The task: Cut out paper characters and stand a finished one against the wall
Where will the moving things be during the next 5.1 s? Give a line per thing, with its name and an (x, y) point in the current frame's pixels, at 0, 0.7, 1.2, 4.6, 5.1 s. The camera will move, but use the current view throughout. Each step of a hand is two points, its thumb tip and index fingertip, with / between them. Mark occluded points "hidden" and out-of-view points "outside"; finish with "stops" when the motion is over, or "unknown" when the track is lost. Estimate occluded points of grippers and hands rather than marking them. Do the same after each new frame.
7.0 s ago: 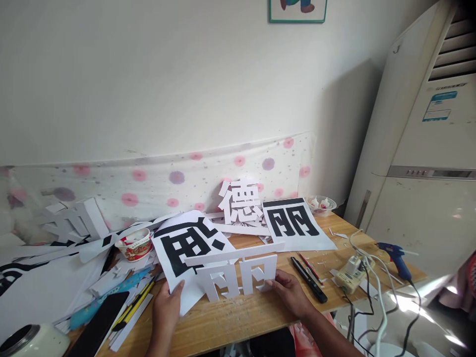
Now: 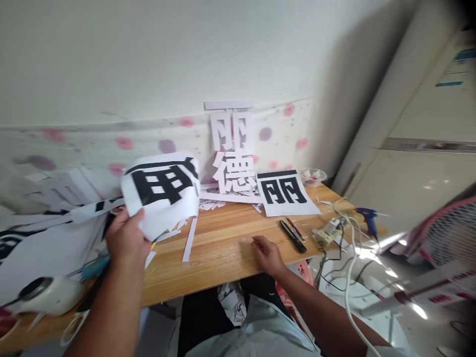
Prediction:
paper printed with black 迪: (164, 188) (149, 188) (175, 189) stops
left hand: (151, 209)/(141, 200) (150, 189)/(147, 195) (167, 202)/(164, 205) unknown
right hand: (254, 244)/(251, 240) (255, 246)/(253, 242) (255, 251)/(255, 244) (254, 245)/(249, 246) (283, 247)/(281, 246)

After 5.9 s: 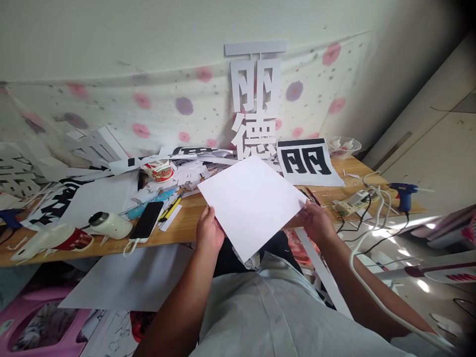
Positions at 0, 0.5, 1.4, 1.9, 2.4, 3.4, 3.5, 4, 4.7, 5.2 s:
blank white foam board: (253, 205) (252, 216) (250, 217) (245, 215) (246, 215) (247, 206) (249, 209) (245, 207) (245, 215) (251, 221)
left hand: (216, 204)/(217, 199) (230, 246)/(225, 239) (221, 247)/(218, 244) (220, 249)/(217, 249) (217, 248)/(217, 248) (204, 225)/(205, 223) (203, 222)/(204, 221) (203, 211)/(202, 207) (203, 206)/(203, 203) (210, 210)/(213, 204)
right hand: (301, 202)/(303, 203) (287, 207)/(283, 205) (282, 202)/(282, 201) (287, 200)/(284, 197) (289, 200)/(286, 196) (289, 201)/(286, 203) (287, 204)/(283, 204) (282, 213)/(276, 212) (267, 240)/(265, 239) (260, 255)/(264, 263)

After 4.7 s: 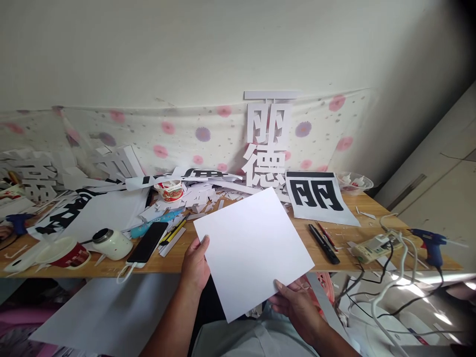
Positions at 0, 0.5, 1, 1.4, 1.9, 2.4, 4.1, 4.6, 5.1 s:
blank white foam board: (253, 250) (261, 259) (265, 276) (267, 278) (262, 276) (270, 287) (224, 291) (225, 288) (272, 303)
left hand: (211, 235)/(211, 230) (219, 241)/(222, 233) (238, 256)/(241, 250) (243, 261)/(241, 256) (236, 255)/(236, 246) (244, 253)/(243, 243) unknown
right hand: (276, 285)/(274, 282) (269, 305)/(273, 316) (266, 240)/(263, 232) (272, 237)/(272, 246) (292, 253)/(294, 257) (244, 255)/(242, 224) unknown

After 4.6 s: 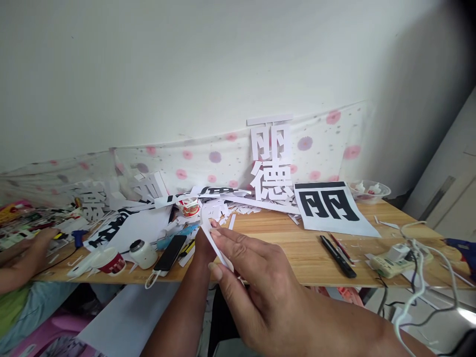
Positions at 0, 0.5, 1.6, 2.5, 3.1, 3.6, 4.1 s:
blank white foam board: (213, 243) (249, 267) (268, 282) (270, 288) (235, 295) (233, 294) (230, 294)
paper printed with black 丽: (331, 206) (331, 206) (327, 203) (302, 209) (277, 268) (272, 272) (274, 275)
right hand: (220, 274)/(206, 225) (255, 238)/(244, 214) (308, 233)/(310, 234) (293, 239)/(281, 226) (269, 336)/(255, 324) (274, 349)/(258, 344) (304, 243)/(312, 227)

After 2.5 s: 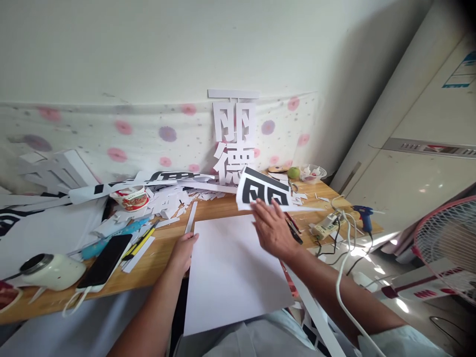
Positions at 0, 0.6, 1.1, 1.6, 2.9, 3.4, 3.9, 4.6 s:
blank white foam board: (234, 272) (198, 288) (195, 290) (192, 291) (192, 285) (193, 295) (193, 298) (194, 304)
paper printed with black 丽: (266, 193) (243, 255) (238, 259) (238, 259) (239, 257) (241, 262) (239, 265) (239, 272)
right hand: (257, 223)/(247, 212) (234, 321)/(220, 314) (239, 332)/(223, 334) (266, 225)/(273, 209) (273, 210)/(275, 215) (271, 213)/(272, 217) unknown

